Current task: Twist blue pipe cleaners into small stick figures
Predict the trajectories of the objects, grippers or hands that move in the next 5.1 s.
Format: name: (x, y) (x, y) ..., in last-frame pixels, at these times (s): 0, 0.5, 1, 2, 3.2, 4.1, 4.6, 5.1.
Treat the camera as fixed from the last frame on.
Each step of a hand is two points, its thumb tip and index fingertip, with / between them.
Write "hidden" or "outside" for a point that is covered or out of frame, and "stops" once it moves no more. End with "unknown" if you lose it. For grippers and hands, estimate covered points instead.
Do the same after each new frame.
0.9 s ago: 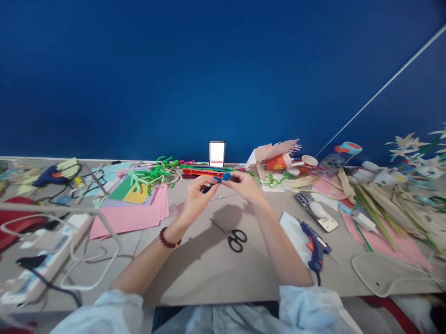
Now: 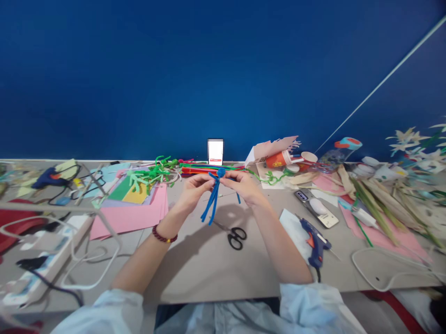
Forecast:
blue pipe cleaner stick figure: (217, 186) (217, 188) (217, 184) (217, 182) (215, 180) (220, 195) (217, 190) (218, 188)
left hand: (214, 183)/(212, 181) (217, 185)/(215, 180) (217, 183)/(217, 185) (218, 184)/(216, 182) (213, 178)/(210, 180) (224, 191)/(220, 195) (217, 184)/(214, 188) (217, 184)/(214, 183)
right hand: (219, 180)/(221, 182) (219, 181)/(221, 183) (223, 180)/(220, 184) (224, 181)/(221, 179) (220, 179)/(217, 181) (223, 186)/(224, 188) (228, 185)/(225, 188) (227, 185)/(225, 187)

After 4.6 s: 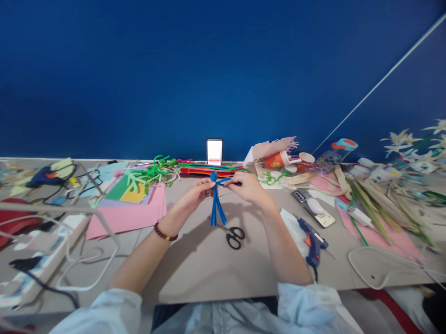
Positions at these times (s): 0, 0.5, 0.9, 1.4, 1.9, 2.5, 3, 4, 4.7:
blue pipe cleaner stick figure: (216, 189) (217, 187) (218, 195) (213, 187) (218, 195) (214, 186) (215, 187) (211, 188) (207, 182)
left hand: (216, 184)/(213, 188) (216, 183)/(213, 183) (222, 191)/(220, 193) (215, 181)/(212, 184) (223, 192)/(219, 195) (214, 181)/(213, 183) (216, 182)/(215, 183) (215, 180)/(212, 184) (207, 175)/(206, 176)
right hand: (227, 185)/(224, 188) (226, 184)/(224, 186) (227, 182)/(226, 184) (223, 187)/(218, 189) (228, 181)/(226, 183) (225, 186)/(224, 188) (226, 185)/(224, 186) (225, 186)/(223, 187) (299, 265)/(306, 249)

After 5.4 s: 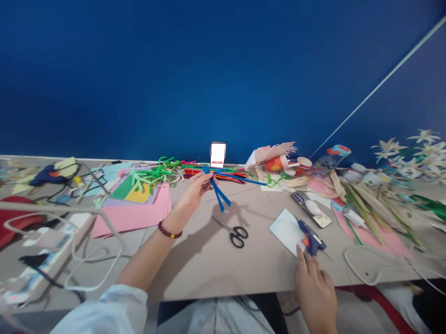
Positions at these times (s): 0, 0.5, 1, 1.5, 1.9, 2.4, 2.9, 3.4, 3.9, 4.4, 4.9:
left hand: (213, 174)/(213, 175) (217, 176)/(215, 179) (219, 178)/(218, 176) (218, 177)/(217, 178) (219, 178)/(217, 177) (220, 178)/(218, 177) (218, 178)/(216, 178) (218, 178)/(215, 178) (221, 188)/(219, 190) (218, 183)/(216, 184) (216, 178)/(216, 178)
right hand: (303, 268)/(299, 247) (271, 221)/(269, 213) (226, 175)/(225, 174) (226, 176)/(226, 175) (229, 174)/(229, 174) (230, 173)/(229, 174) (227, 175)/(227, 175) (223, 180)/(222, 179) (226, 182)/(227, 182) (222, 185)/(221, 184) (226, 178)/(225, 179)

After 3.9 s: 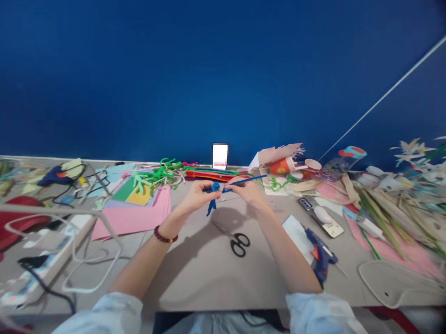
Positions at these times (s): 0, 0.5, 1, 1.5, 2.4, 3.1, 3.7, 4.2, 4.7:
blue pipe cleaner stick figure: (215, 194) (213, 191) (217, 188) (219, 191) (219, 203) (221, 197) (222, 199) (219, 204) (222, 200)
left hand: (221, 192)/(219, 195) (218, 187)/(217, 188) (216, 182)/(217, 182) (219, 187)/(218, 186) (224, 202)/(224, 203) (221, 190)/(219, 191) (223, 190)/(221, 194) (223, 198)/(221, 202) (223, 193)/(221, 195)
right hand: (227, 187)/(227, 186) (222, 190)/(221, 189) (227, 182)/(225, 183) (224, 184)/(223, 185) (223, 192)/(225, 194) (227, 190)/(228, 189) (227, 189)/(228, 188) (221, 196)/(221, 196) (224, 195)/(223, 195)

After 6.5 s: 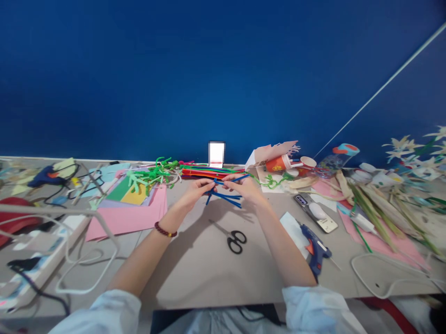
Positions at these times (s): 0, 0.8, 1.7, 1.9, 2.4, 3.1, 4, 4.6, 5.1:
blue pipe cleaner stick figure: (215, 192) (217, 204) (219, 207) (216, 202) (220, 203) (220, 197) stops
left hand: (216, 185)/(216, 187) (222, 199)/(220, 203) (225, 203)/(223, 206) (220, 195)/(220, 198) (221, 194)/(219, 198) (217, 188)/(217, 191) (222, 189)/(222, 189) (219, 185)/(218, 188) (220, 187)/(214, 185)
right hand: (224, 183)/(224, 182) (219, 194)/(219, 199) (223, 191)/(225, 193) (221, 190)/(224, 193) (226, 189)/(228, 191) (224, 187)/(227, 188) (225, 184)/(225, 185) (224, 183)/(224, 186) (224, 188)/(221, 183)

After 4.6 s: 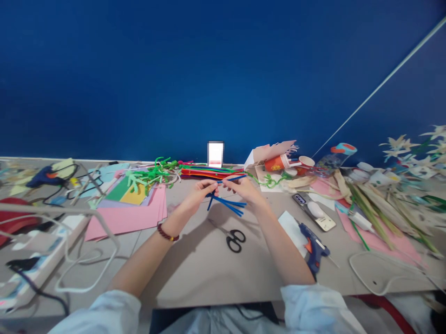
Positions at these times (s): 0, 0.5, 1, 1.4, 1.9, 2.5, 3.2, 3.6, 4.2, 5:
blue pipe cleaner stick figure: (216, 196) (216, 196) (215, 191) (212, 193) (215, 190) (217, 189) (217, 192) (215, 196) (215, 194) (199, 189)
left hand: (218, 185)/(217, 188) (219, 187)/(213, 184) (217, 184)/(215, 186) (217, 186)/(214, 187) (215, 184)/(216, 184) (216, 185)/(217, 185) (214, 185)/(217, 184) (218, 186)/(217, 187) (216, 184)/(214, 185) (206, 176)/(204, 178)
right hand: (223, 182)/(224, 185) (223, 188)/(220, 183) (225, 182)/(223, 182) (222, 185)/(220, 188) (223, 183)/(221, 179) (222, 184)/(219, 182) (224, 182)/(224, 182) (221, 185)/(220, 183) (230, 176)/(226, 175) (237, 243)/(236, 238)

